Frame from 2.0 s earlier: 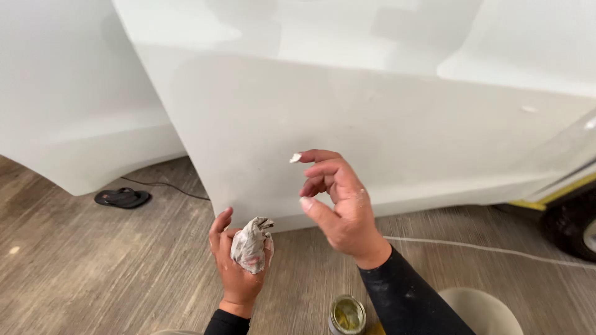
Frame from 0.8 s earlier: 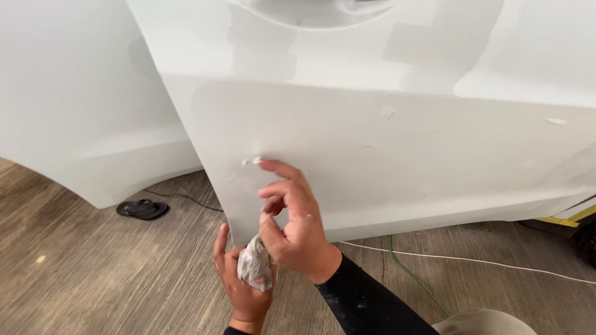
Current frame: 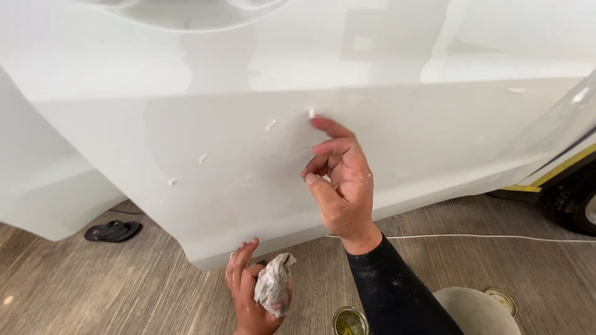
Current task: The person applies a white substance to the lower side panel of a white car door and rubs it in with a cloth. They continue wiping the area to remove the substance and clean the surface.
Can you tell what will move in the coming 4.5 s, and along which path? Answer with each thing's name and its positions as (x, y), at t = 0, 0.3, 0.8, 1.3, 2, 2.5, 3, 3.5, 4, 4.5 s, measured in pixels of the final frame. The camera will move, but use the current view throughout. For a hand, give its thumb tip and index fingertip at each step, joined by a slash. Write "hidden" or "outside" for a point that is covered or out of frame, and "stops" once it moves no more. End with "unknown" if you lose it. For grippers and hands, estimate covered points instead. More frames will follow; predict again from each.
crumpled grey-white cloth: (274, 285) (303, 293) (296, 284) (299, 288) (295, 312) (293, 315) (296, 301) (304, 292) stops
left hand: (287, 280)/(271, 275) (318, 290)/(305, 278) (315, 285)/(301, 270) (315, 290)/(300, 274) outside/(299, 328) outside (302, 302)/(302, 276) (307, 298)/(303, 281) (312, 297)/(306, 275) (309, 298)/(303, 276)
right hand: (312, 180)/(315, 156) (359, 170)/(371, 146) (356, 187)/(362, 169) (344, 196)/(350, 177) (246, 244)/(233, 234) (247, 256)/(236, 231) (293, 243)/(287, 214) (318, 239)/(319, 210) (320, 196)/(320, 179) (314, 206)/(318, 183)

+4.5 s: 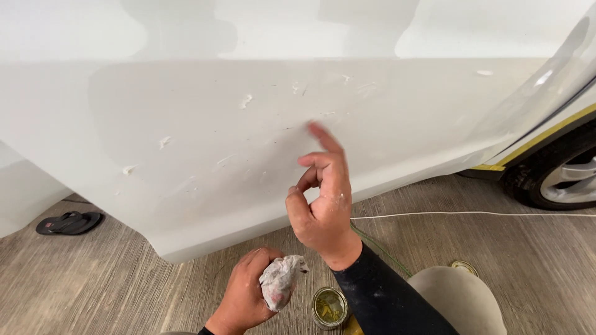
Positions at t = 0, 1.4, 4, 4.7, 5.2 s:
crumpled grey-white cloth: (280, 281) (275, 288) hidden (291, 300) (299, 293)
right hand: (297, 192)/(301, 167) (249, 188)/(250, 151) (224, 254)/(209, 244) (268, 244)/(262, 227) (288, 237)/(287, 220)

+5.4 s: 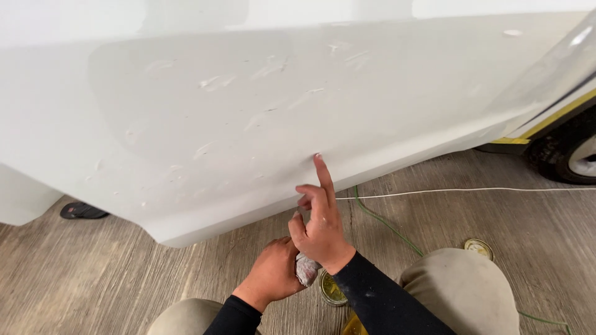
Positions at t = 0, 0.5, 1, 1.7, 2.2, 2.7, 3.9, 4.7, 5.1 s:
crumpled grey-white cloth: (306, 268) (322, 260) (315, 263) (316, 258) (310, 266) (303, 268) (295, 246) (279, 244) (273, 234)
left hand: (311, 270)/(308, 250) (325, 268)/(320, 250) (322, 264)/(325, 238) (318, 268)/(316, 245) (313, 267)/(315, 243) (311, 266)/(311, 240) (309, 251)/(297, 235) (295, 247)/(280, 231) (295, 250)/(253, 214)
right hand: (298, 214)/(297, 195) (331, 190)/(335, 176) (310, 199)/(309, 174) (334, 186)/(340, 161) (288, 205)/(286, 188) (278, 200)/(276, 184) (325, 209)/(322, 190) (308, 214)/(311, 194) (271, 243)/(275, 213)

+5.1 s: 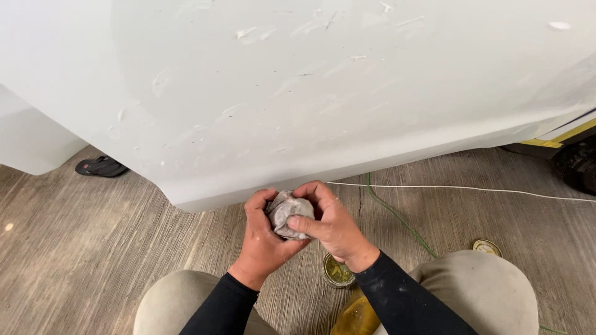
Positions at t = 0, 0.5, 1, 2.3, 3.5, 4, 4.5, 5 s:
crumpled grey-white cloth: (290, 215) (278, 226) (299, 223) (348, 151) (432, 43) (421, 41) (414, 43) (338, 77)
left hand: (310, 233)/(271, 192) (256, 226)/(272, 210) (271, 213)/(271, 197) (271, 218)/(271, 207) (257, 185)/(242, 181) (202, 195)/(172, 177) (200, 195)/(178, 175) (207, 200)/(183, 175)
right hand: (287, 223)/(293, 193) (278, 245)/(280, 234) (291, 232)/(305, 211) (344, 154)/(361, 134) (427, 51)/(454, 22) (409, 50)/(434, 22) (399, 53)/(408, 27) (340, 69)/(352, 58)

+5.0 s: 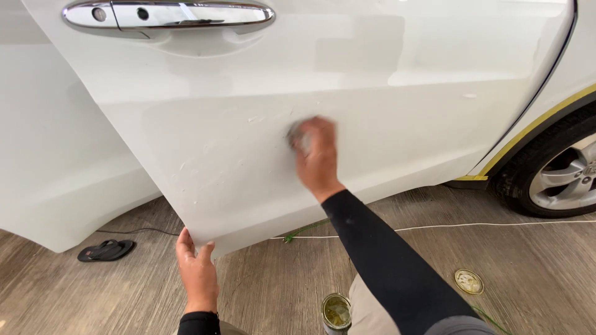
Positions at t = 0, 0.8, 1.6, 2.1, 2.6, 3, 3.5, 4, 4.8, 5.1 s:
crumpled grey-white cloth: (301, 137) (279, 117) (280, 123) (286, 125) (308, 117) (301, 113) (262, 116) (262, 111) (142, 151) (194, 143)
left hand: (209, 244)/(189, 226) (207, 244)/(183, 230) (204, 246)/(187, 234) (194, 249)/(183, 236) (199, 247)/(184, 236) (199, 254)/(188, 236) (199, 254)/(189, 236) (203, 259)/(194, 236) (205, 260)/(195, 235) (199, 260)/(195, 237)
right hand: (302, 131)/(308, 124) (287, 119)/(287, 105) (287, 122)/(282, 115) (285, 122)/(283, 126) (306, 119)/(303, 112) (290, 116)/(291, 115) (258, 112)/(259, 112) (266, 111)/(262, 111) (143, 128)/(151, 142) (191, 134)/(200, 146)

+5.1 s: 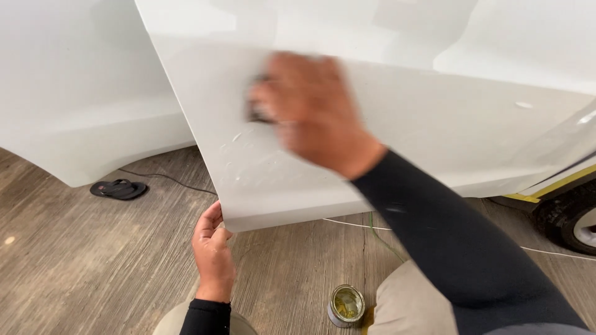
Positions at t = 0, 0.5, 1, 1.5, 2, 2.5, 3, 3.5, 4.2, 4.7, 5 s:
crumpled grey-white cloth: (259, 100) (207, 115) (321, 97) (314, 90) (341, 155) (342, 149) (339, 123) (384, 84) (377, 133) (376, 140) (376, 152)
left hand: (225, 228)/(223, 202) (227, 231)/(224, 204) (225, 234)/(220, 204) (227, 234)/(219, 203) (224, 230)/(217, 201) (225, 234)/(218, 204) (224, 239)/(214, 206) (236, 238)/(218, 205) stops
right hand: (257, 89)/(266, 106) (221, 124)/(221, 124) (322, 84)/(325, 92) (313, 82)/(321, 87) (334, 152)/(337, 160) (335, 145)/(339, 149) (329, 125)/(337, 131) (365, 88)/(375, 83) (367, 131)/(377, 132) (371, 142)/(378, 143) (376, 151)/(374, 155)

